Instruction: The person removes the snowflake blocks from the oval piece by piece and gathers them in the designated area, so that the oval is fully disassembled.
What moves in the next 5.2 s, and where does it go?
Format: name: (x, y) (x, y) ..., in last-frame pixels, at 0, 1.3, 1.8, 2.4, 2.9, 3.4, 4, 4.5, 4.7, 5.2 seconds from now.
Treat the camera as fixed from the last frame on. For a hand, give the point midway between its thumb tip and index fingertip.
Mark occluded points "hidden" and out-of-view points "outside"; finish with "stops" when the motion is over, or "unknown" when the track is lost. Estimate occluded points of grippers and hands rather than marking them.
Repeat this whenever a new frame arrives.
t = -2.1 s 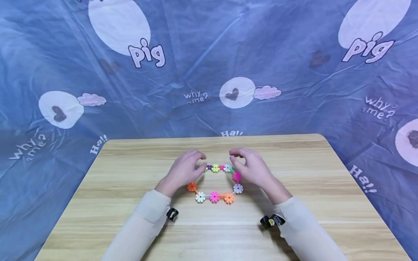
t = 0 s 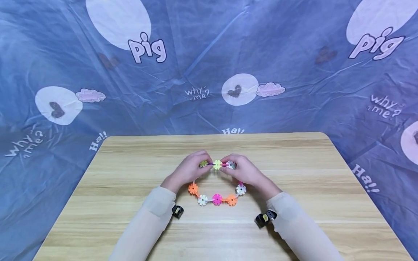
yellow-green snowflake block: (217, 165) (220, 164) (219, 164) (220, 164) (220, 165) (219, 164) (220, 163) (223, 160) stops
pink snowflake block: (224, 164) (227, 164) (227, 165) (227, 165) (228, 165) (228, 164) (229, 164) (231, 162) stops

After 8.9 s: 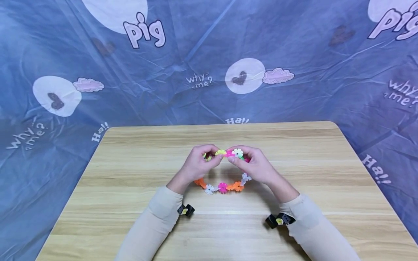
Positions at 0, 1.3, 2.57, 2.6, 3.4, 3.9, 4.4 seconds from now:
yellow-green snowflake block: (221, 152) (217, 151) (196, 147) (196, 147) (180, 147) (173, 147) (167, 148)
left hand: (227, 158) (222, 156) (199, 148) (198, 148) (182, 146) (174, 146) (167, 147)
right hand: (233, 157) (234, 156) (238, 155) (238, 155) (239, 154) stops

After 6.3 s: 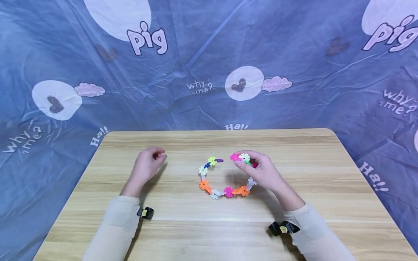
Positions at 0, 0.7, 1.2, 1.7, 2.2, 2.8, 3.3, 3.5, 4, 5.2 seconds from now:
pink snowflake block: (235, 157) (236, 157) (236, 157) (235, 157) (234, 156) (233, 157) (232, 156) (231, 156) (229, 157) (225, 157)
left hand: (167, 154) (188, 156) (201, 157) (211, 159) (222, 161) (231, 161) (234, 160) (233, 159) (234, 160) (231, 159)

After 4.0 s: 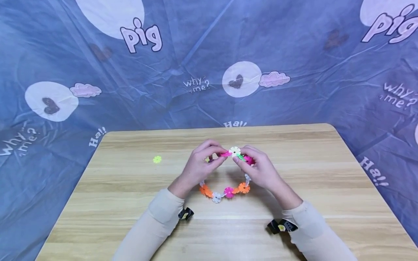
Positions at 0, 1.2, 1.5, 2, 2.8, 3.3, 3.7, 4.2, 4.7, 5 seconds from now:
pink snowflake block: (226, 154) (223, 155) (222, 155) (223, 155) (222, 157) (222, 156) (222, 156) (222, 155) (217, 152) (211, 149)
left hand: (231, 157) (228, 156) (227, 156) (229, 156) (228, 159) (229, 158) (229, 158) (228, 158) (223, 155) (216, 153)

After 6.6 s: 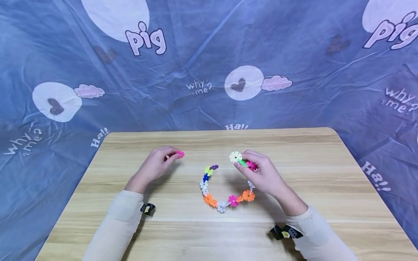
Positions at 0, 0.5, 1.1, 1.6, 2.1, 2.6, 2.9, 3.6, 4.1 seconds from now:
pink snowflake block: (180, 154) (173, 156) (170, 158) (170, 158) (170, 159) (170, 159) hidden hidden hidden
left hand: (184, 155) (176, 157) (173, 159) (171, 158) (170, 157) (173, 156) (179, 155) (197, 155) (208, 158)

